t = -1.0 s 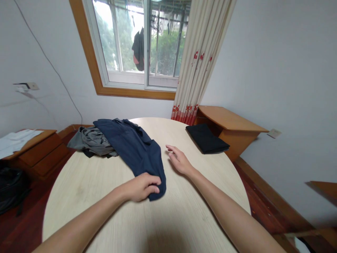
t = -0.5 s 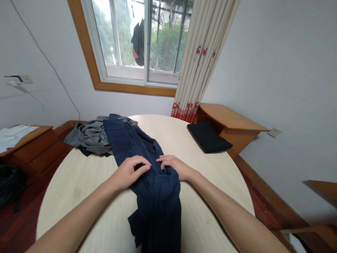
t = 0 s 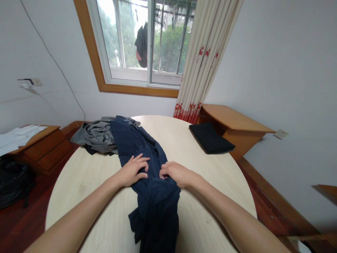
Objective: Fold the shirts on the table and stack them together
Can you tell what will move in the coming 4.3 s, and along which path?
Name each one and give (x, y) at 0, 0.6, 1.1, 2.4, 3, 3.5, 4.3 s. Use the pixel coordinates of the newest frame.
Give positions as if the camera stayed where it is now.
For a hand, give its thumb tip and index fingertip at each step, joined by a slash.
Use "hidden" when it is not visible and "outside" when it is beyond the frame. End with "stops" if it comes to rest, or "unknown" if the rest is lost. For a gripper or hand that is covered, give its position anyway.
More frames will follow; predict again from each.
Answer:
navy button-up shirt: (151, 177) (170, 190) (160, 191) (169, 186) (168, 186) (165, 173) (165, 176)
left hand: (147, 175)/(146, 174) (166, 191)/(164, 188) (132, 163)/(124, 161) (143, 155)/(144, 151) (156, 156)/(148, 145) (151, 141)/(147, 134) (145, 145)/(142, 137)
right hand: (168, 182)/(163, 183) (175, 163)/(172, 162) (195, 159)/(193, 156) (183, 149)/(181, 144) (170, 152)/(174, 144) (172, 139)/(177, 133) (175, 142)/(180, 137)

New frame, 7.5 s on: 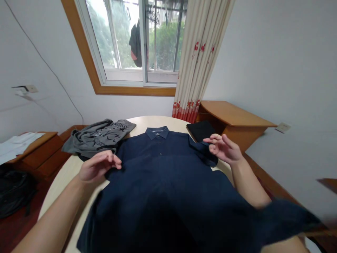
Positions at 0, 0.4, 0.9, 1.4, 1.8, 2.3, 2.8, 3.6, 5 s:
navy button-up shirt: (162, 187) (162, 188) (162, 188) (162, 190) (162, 191) (161, 189) (162, 189) (159, 182) (161, 176)
right hand: (221, 135)/(210, 140) (185, 151)/(186, 152) (204, 145)/(206, 141) (210, 139)/(209, 139) (215, 141)/(219, 138) (211, 142)/(214, 138) (204, 141)/(204, 138) (174, 155)/(176, 146) (167, 132)/(173, 128)

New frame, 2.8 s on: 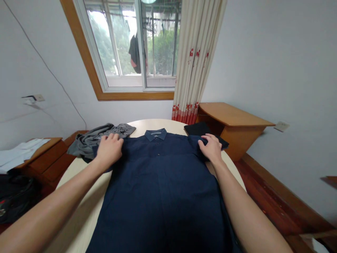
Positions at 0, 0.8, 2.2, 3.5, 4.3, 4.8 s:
navy button-up shirt: (160, 187) (158, 182) (161, 176) (159, 186) (158, 180) (157, 181)
left hand: (121, 148)/(123, 145) (144, 152)/(141, 144) unknown
right hand: (199, 141)/(199, 138) (172, 156)/(173, 147) (165, 134)/(171, 130) (162, 148)/(165, 143) (168, 144)/(170, 139) (171, 145)/(174, 140)

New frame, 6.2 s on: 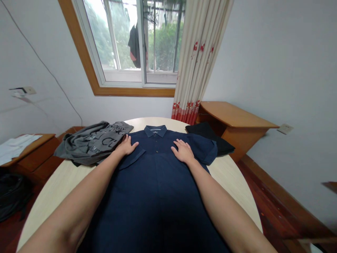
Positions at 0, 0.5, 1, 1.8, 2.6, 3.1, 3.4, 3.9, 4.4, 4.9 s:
left hand: (138, 142)/(129, 136) (136, 138)/(131, 134) (132, 155)/(127, 147) (138, 140)/(131, 134) (140, 157)/(136, 148) (141, 157)/(136, 148) stops

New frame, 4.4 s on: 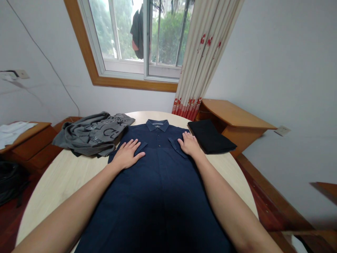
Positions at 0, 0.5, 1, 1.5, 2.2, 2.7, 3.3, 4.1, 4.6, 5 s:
navy button-up shirt: (160, 177) (160, 177) (160, 177) (160, 177) (160, 177) (159, 168) (160, 161) (159, 155) (160, 166) (160, 166)

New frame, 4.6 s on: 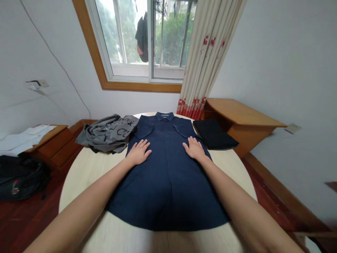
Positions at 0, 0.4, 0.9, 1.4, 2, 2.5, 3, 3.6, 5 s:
navy button-up shirt: (166, 162) (166, 162) (166, 162) (166, 165) (166, 164) (166, 165) (166, 165) (175, 168) (173, 164)
left hand: (150, 150)/(150, 143) (143, 162)/(142, 152) (138, 162)/(135, 152) (139, 162)/(136, 153) (133, 172)/(125, 170) (134, 178)/(120, 179) (140, 168)/(135, 157) (159, 191)/(168, 188) (156, 137)/(153, 140)
right hand: (184, 143)/(188, 138) (185, 154)/(186, 148) (160, 196)/(158, 197) (186, 187)/(175, 193) (186, 190)/(179, 196) (196, 195)/(188, 202) (172, 171)/(169, 169) (167, 172)/(158, 163) (164, 173)/(156, 170)

